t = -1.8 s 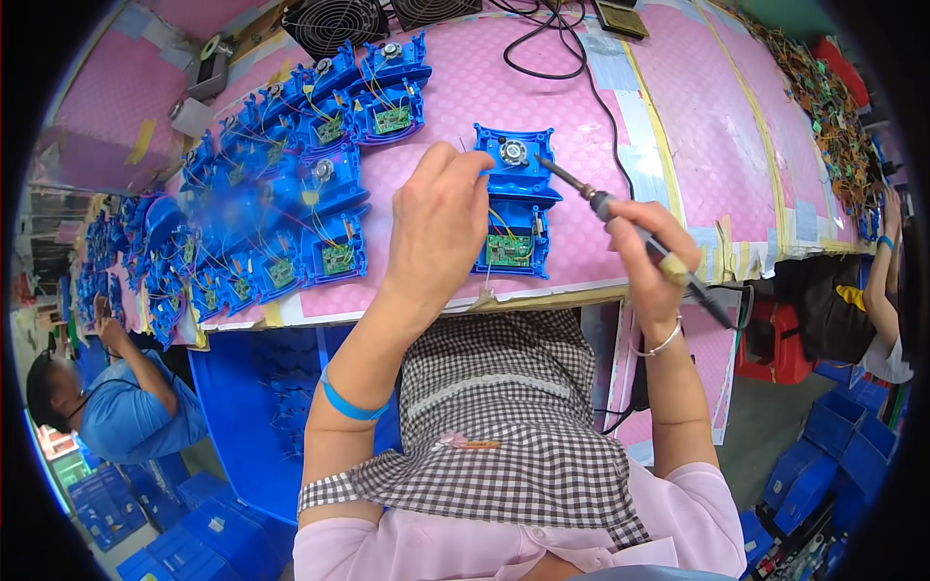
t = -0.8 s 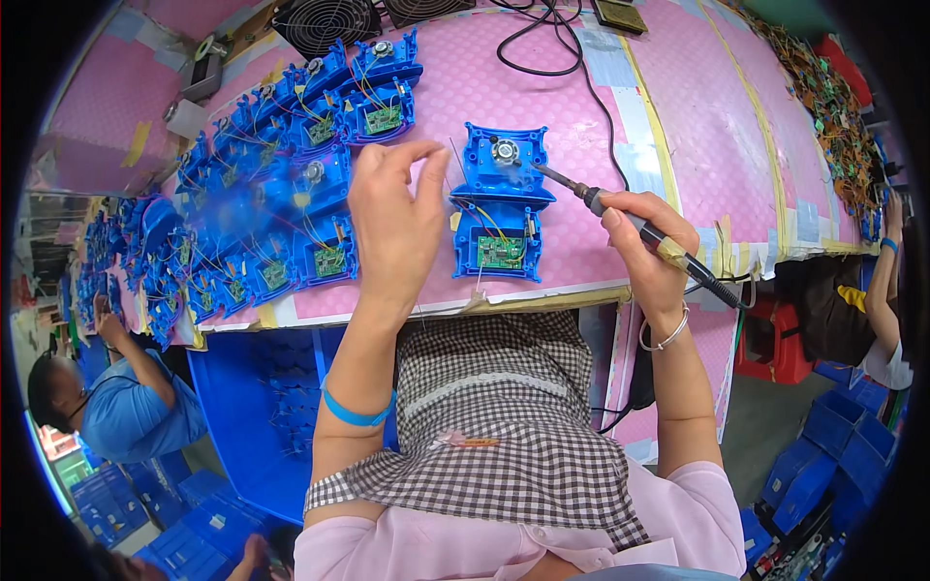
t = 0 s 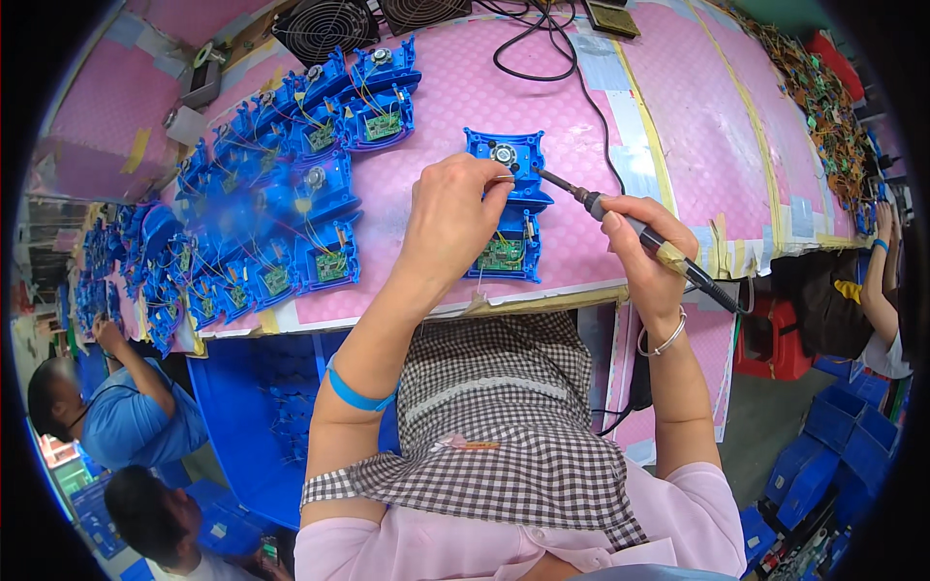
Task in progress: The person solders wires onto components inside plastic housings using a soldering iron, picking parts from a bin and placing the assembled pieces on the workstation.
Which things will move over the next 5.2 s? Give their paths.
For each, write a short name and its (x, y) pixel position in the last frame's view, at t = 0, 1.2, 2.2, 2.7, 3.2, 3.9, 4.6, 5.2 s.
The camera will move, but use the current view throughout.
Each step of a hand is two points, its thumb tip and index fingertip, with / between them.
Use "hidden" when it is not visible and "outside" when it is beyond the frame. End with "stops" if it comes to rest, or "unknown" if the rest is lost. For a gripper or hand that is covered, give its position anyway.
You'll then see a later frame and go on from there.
soldering iron: (625, 221) (635, 219) (629, 221) (633, 221) (622, 217) (606, 211) (663, 205) (627, 200)
left hand: (504, 186)/(500, 176) (504, 184)/(501, 173) (461, 174)/(454, 192) (460, 190)/(444, 189) (483, 182)/(470, 173) (499, 172)/(494, 163) stops
right hand: (609, 216)/(604, 200) (625, 215)/(621, 195) (620, 216)/(613, 199) (627, 216)/(620, 199) (611, 211)/(605, 194) (593, 204)/(588, 189) (654, 217)/(647, 196) (560, 269)/(606, 228)

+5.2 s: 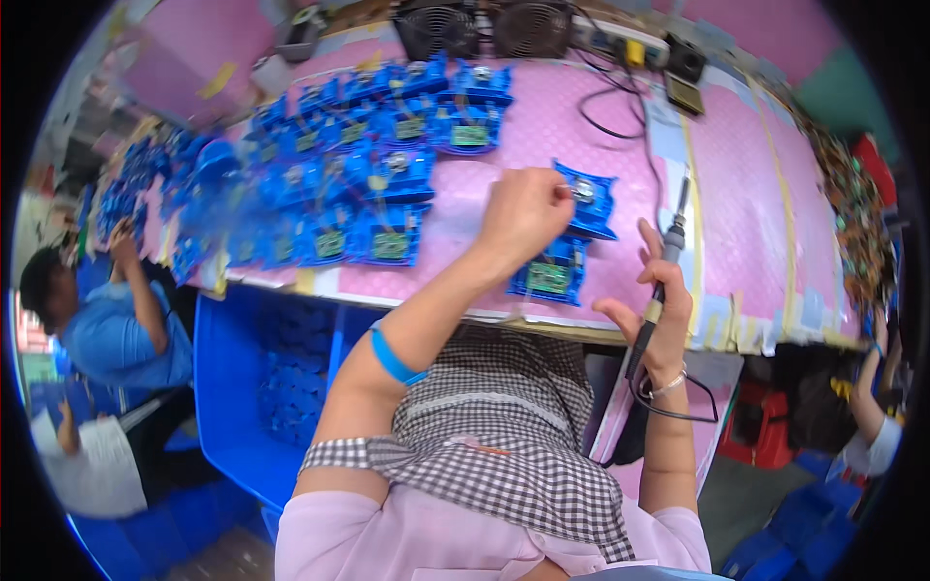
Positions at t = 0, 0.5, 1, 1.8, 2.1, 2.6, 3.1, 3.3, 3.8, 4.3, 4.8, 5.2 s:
soldering iron: (670, 259) (555, 235) (526, 322) (623, 262) (630, 248) (630, 230) (633, 225) (626, 215) (630, 225) (628, 233) (635, 270) (639, 246)
blue two-part plastic housing: (567, 235) (504, 236) (489, 237) (461, 239) (478, 170) (490, 165) (212, 510) (298, 559) (319, 517) outside outside hidden
left hand: (567, 201)/(563, 196) (411, 199)/(420, 205) (386, 275)/(415, 298) (447, 224)/(434, 217) (514, 197)/(503, 187) (536, 176)/(526, 162) (236, 505)/(237, 512) (299, 544)/(302, 553) (290, 515)/(288, 517) unknown
right hand: (599, 304)/(646, 278) (514, 300)/(539, 260) (488, 335)/(515, 342) (584, 259)/(597, 267) (594, 232)/(603, 240) (600, 208)/(609, 213) (598, 186)/(607, 187) (565, 157)/(575, 157) (594, 197)/(606, 212) (598, 229)/(603, 226) (602, 223)/(614, 229) (604, 218)/(620, 236)

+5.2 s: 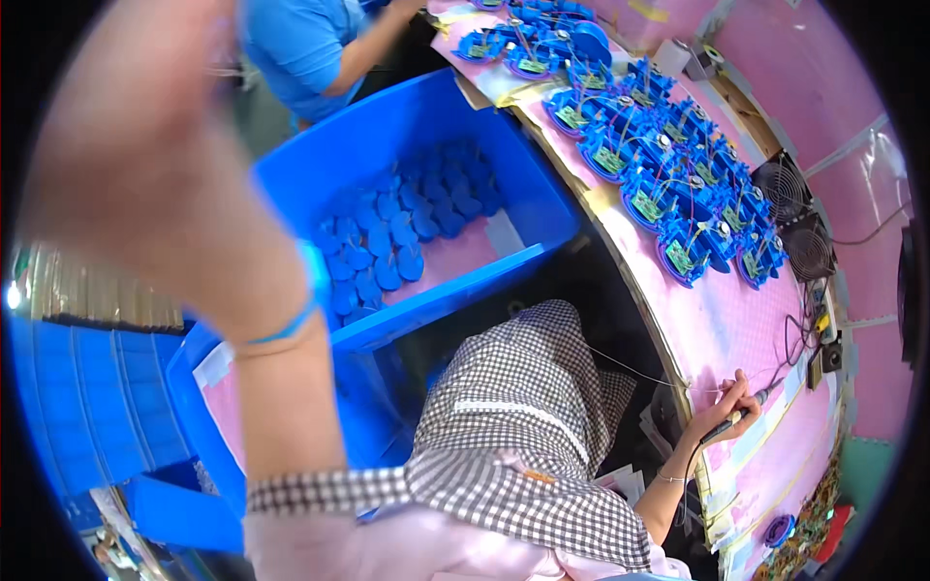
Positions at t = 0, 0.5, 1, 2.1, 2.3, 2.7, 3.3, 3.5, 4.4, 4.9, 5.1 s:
soldering iron: (741, 413) (741, 426) (747, 415) (742, 451) (730, 440) (749, 416) (761, 383) (716, 390) (744, 400) (727, 416) (728, 411)
blue two-part plastic housing: hidden hidden hidden (764, 357) (755, 349) (755, 349) (755, 350) (740, 356) stops
left hand: (181, 308)/(175, 263) (238, 218)/(225, 217) (365, 226)/(357, 228) (742, 357)/(739, 329) (725, 346)/(735, 302) (746, 290)/(739, 300) (756, 297)/(737, 290) (741, 282)/(714, 290) (700, 348)/(684, 328) (723, 327)/(728, 325) (722, 324)/(726, 321)
right hand: (742, 380)/(739, 397) (744, 386)/(744, 403) (743, 387)/(740, 403) (733, 424)/(729, 444) (721, 414)/(717, 425) (733, 383)/(743, 399) (727, 378)/(746, 390) (691, 395)/(699, 396) (726, 391)/(734, 397) (726, 410)/(729, 402) (728, 403)/(730, 394)

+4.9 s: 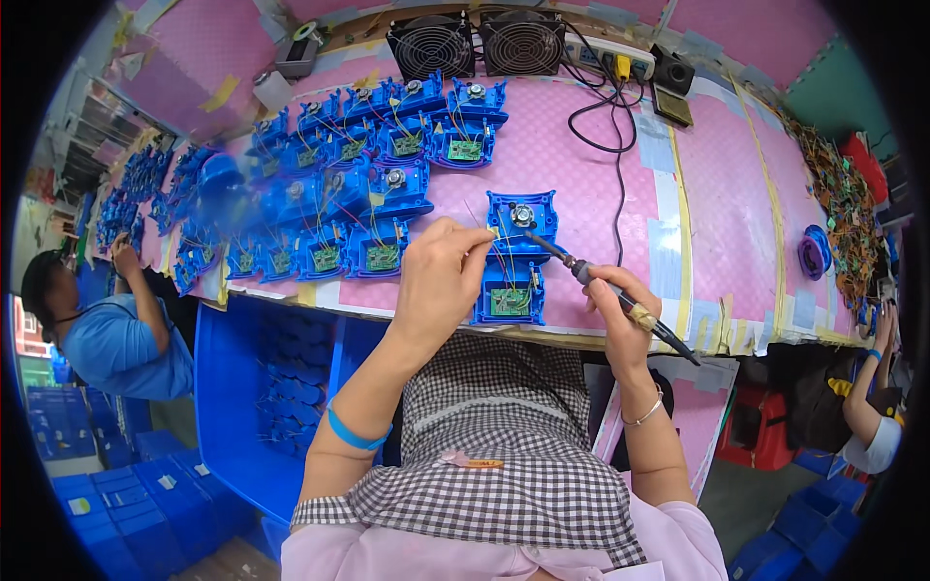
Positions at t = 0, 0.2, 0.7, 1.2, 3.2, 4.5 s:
soldering iron: (603, 286) (598, 282) (592, 284) (627, 272) stops
left hand: (485, 243)/(489, 234) (486, 238)/(487, 230) (489, 237)/(491, 228) (507, 237)/(509, 228) (522, 241)/(521, 238) (522, 239)/(519, 233)
right hand: (594, 284)/(591, 272) (588, 277)/(584, 264) (579, 285)/(579, 268) (615, 265)/(614, 251) stops

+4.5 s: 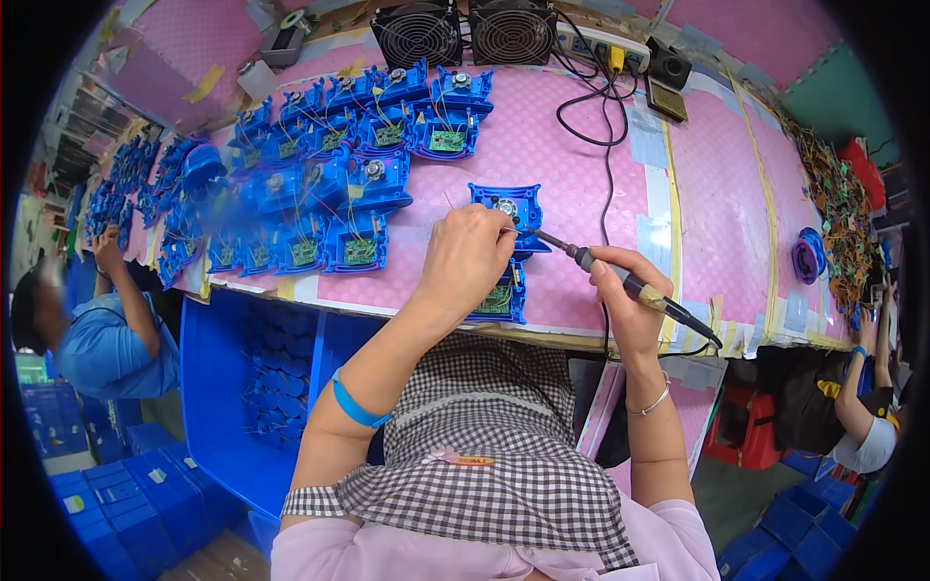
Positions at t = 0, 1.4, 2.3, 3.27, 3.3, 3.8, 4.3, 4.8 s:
soldering iron: (613, 273) (588, 275) (590, 276) (631, 278) (623, 278) (449, 250) (624, 231) (793, 259)
blue two-part plastic housing: (510, 254) (510, 254) (510, 254) (510, 254) (510, 254) (414, 235) (389, 225) (389, 225)
blue two-part plastic housing: (809, 256) (809, 256) (809, 256) (809, 256) (809, 256) (809, 256) (809, 256) (795, 230)
left hand: (505, 233)/(503, 227) (484, 232)/(483, 224) (489, 231)/(488, 222) (491, 228)/(489, 221) (491, 229)/(490, 220) (310, 255)/(308, 244) (272, 246)/(266, 236) (325, 273)/(338, 308)
right hand: (595, 263)/(595, 248) (568, 268)/(570, 254) (571, 268)/(571, 256) (597, 284)/(606, 277) (589, 289)/(604, 283) (433, 301)/(437, 256) (595, 221)/(617, 213) (794, 247)/(796, 240)

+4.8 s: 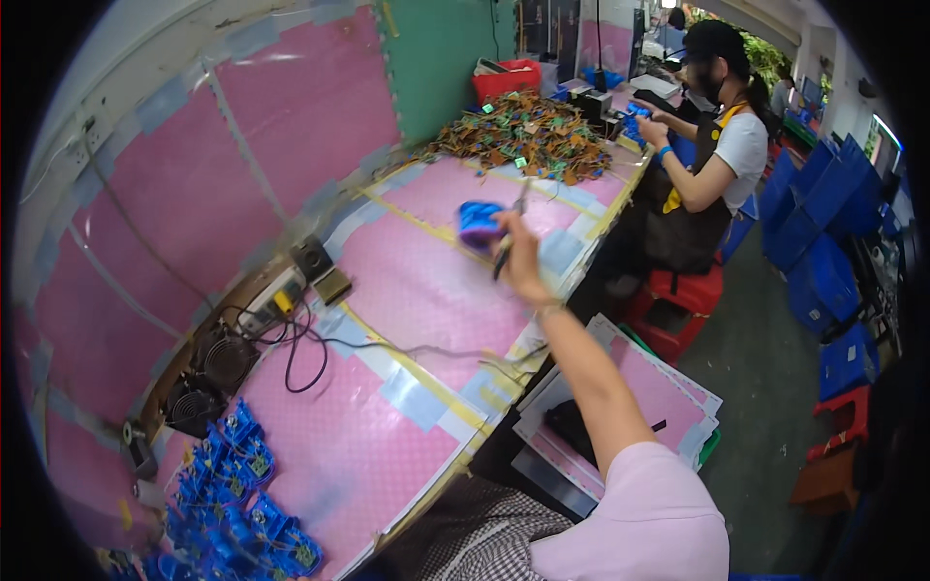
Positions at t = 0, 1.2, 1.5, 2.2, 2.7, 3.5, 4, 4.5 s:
soldering iron: (509, 235) (361, 421) (387, 429) (393, 448) (392, 455) (395, 434) stops
blue two-part plastic housing: (481, 225) (338, 471) (342, 489) (342, 489) (342, 489) (346, 482) (346, 482) (336, 491)
left hand: outside (361, 522)/(361, 539) (301, 532)/(300, 531) (323, 486)/(321, 481) (323, 485)/(321, 481) (330, 475)/(325, 469) (327, 467)/(326, 464) (313, 484)/(303, 486)
right hand: (499, 229)/(494, 225) (365, 436)/(366, 434) (375, 457)/(386, 444) (384, 456)/(374, 447) (383, 463)/(373, 455) (384, 441)/(376, 435) stops

